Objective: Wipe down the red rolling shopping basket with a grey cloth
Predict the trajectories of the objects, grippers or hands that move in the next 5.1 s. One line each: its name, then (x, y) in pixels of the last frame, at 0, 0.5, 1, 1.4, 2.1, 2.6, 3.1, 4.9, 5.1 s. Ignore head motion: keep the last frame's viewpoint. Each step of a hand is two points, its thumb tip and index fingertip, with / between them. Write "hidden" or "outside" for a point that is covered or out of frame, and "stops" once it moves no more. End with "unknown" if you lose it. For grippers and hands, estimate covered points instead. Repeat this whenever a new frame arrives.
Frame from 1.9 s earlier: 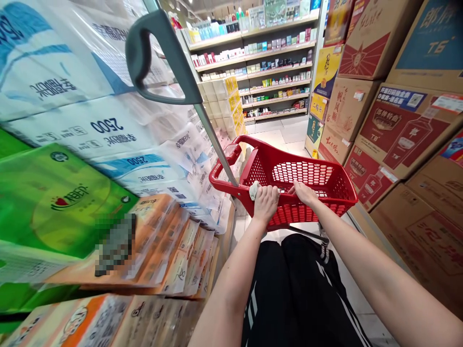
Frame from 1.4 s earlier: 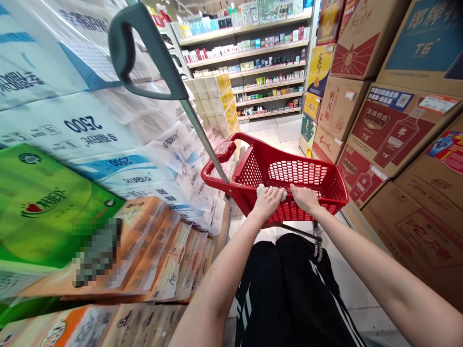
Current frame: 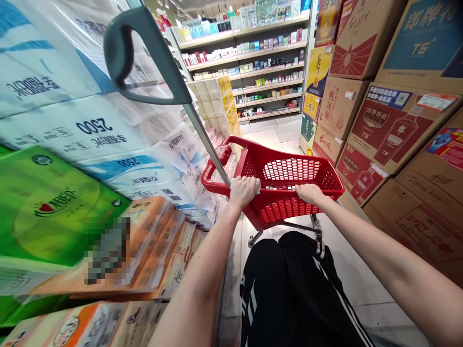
red rolling shopping basket: (276, 181) (275, 180) (276, 180) (278, 181) (276, 180) (280, 177) (286, 179) stops
grey cloth: (250, 186) (257, 185) (245, 188) (251, 191) (243, 203) (246, 207) (229, 195) (237, 166) (237, 172)
left hand: (259, 183)/(254, 185) (260, 180)/(254, 186) (261, 191)/(262, 186) (256, 196)/(256, 192) (248, 201)/(242, 202) (247, 203)/(244, 204) (234, 191)/(229, 189) (246, 169)/(241, 168) (247, 176)/(239, 171)
right hand: (298, 188)/(300, 192) (270, 180)/(276, 191) (270, 180)/(277, 191) (271, 181)/(277, 192) (269, 181)/(276, 192) (272, 180)/(278, 192) (277, 182)/(283, 192) stops

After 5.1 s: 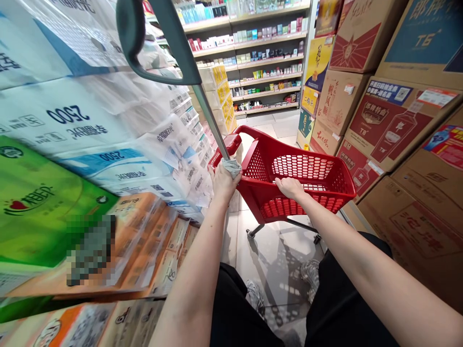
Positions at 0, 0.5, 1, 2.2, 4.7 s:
grey cloth: (231, 169) (230, 166) (231, 165) (232, 158) (228, 170)
left hand: (242, 173)/(233, 167) (238, 165)/(235, 171) (240, 165)/(231, 164) (238, 150)/(236, 155) (234, 165)/(236, 165)
right hand: (277, 179)/(282, 189) (280, 179)/(285, 189) (279, 179)/(283, 189) (282, 181)/(285, 188) (268, 182)/(274, 193)

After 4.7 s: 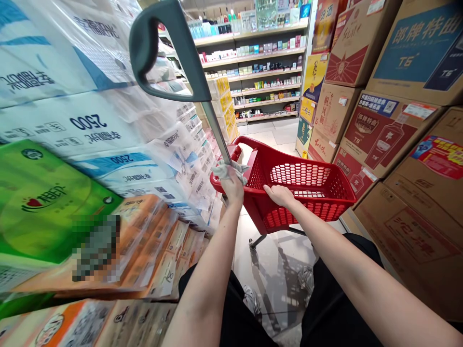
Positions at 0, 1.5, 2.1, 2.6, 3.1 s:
grey cloth: (228, 173) hidden (225, 158) (232, 173) (232, 178)

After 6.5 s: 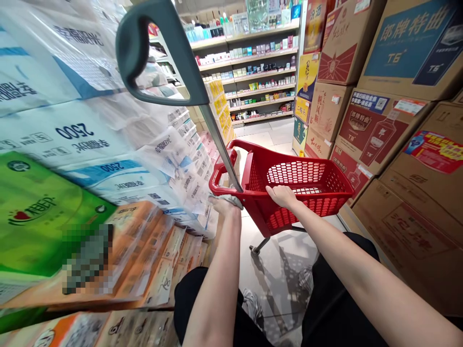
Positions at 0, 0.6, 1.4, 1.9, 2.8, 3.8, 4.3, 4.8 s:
grey cloth: (230, 201) (222, 205) (233, 185) (234, 186) (236, 189) (230, 198) (255, 189) (243, 191)
left hand: (212, 197)/(223, 188) (222, 199)/(220, 195) (236, 190)/(237, 187) unknown

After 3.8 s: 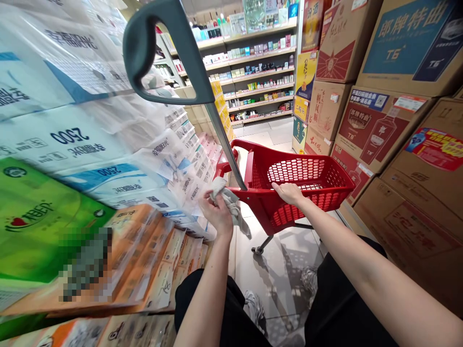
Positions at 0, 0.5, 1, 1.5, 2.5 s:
grey cloth: (228, 200) (254, 190) (241, 193) (237, 209) (248, 204)
left hand: (220, 196)/(217, 185) (265, 201)/(271, 187) (238, 210)/(248, 197) (234, 187)/(235, 187) (243, 191)/(243, 186)

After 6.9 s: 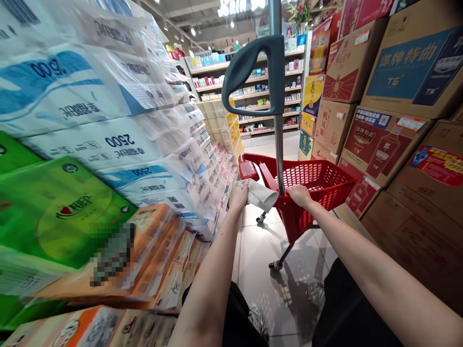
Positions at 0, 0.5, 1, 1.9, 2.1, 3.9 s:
grey cloth: hidden (261, 188) (263, 185) (259, 194) (258, 196) (286, 197)
right hand: (287, 188)/(288, 197) (292, 186)/(292, 195) (298, 177)/(286, 185) (278, 183)/(283, 194) (283, 182)/(286, 193) (307, 181)/(310, 189)

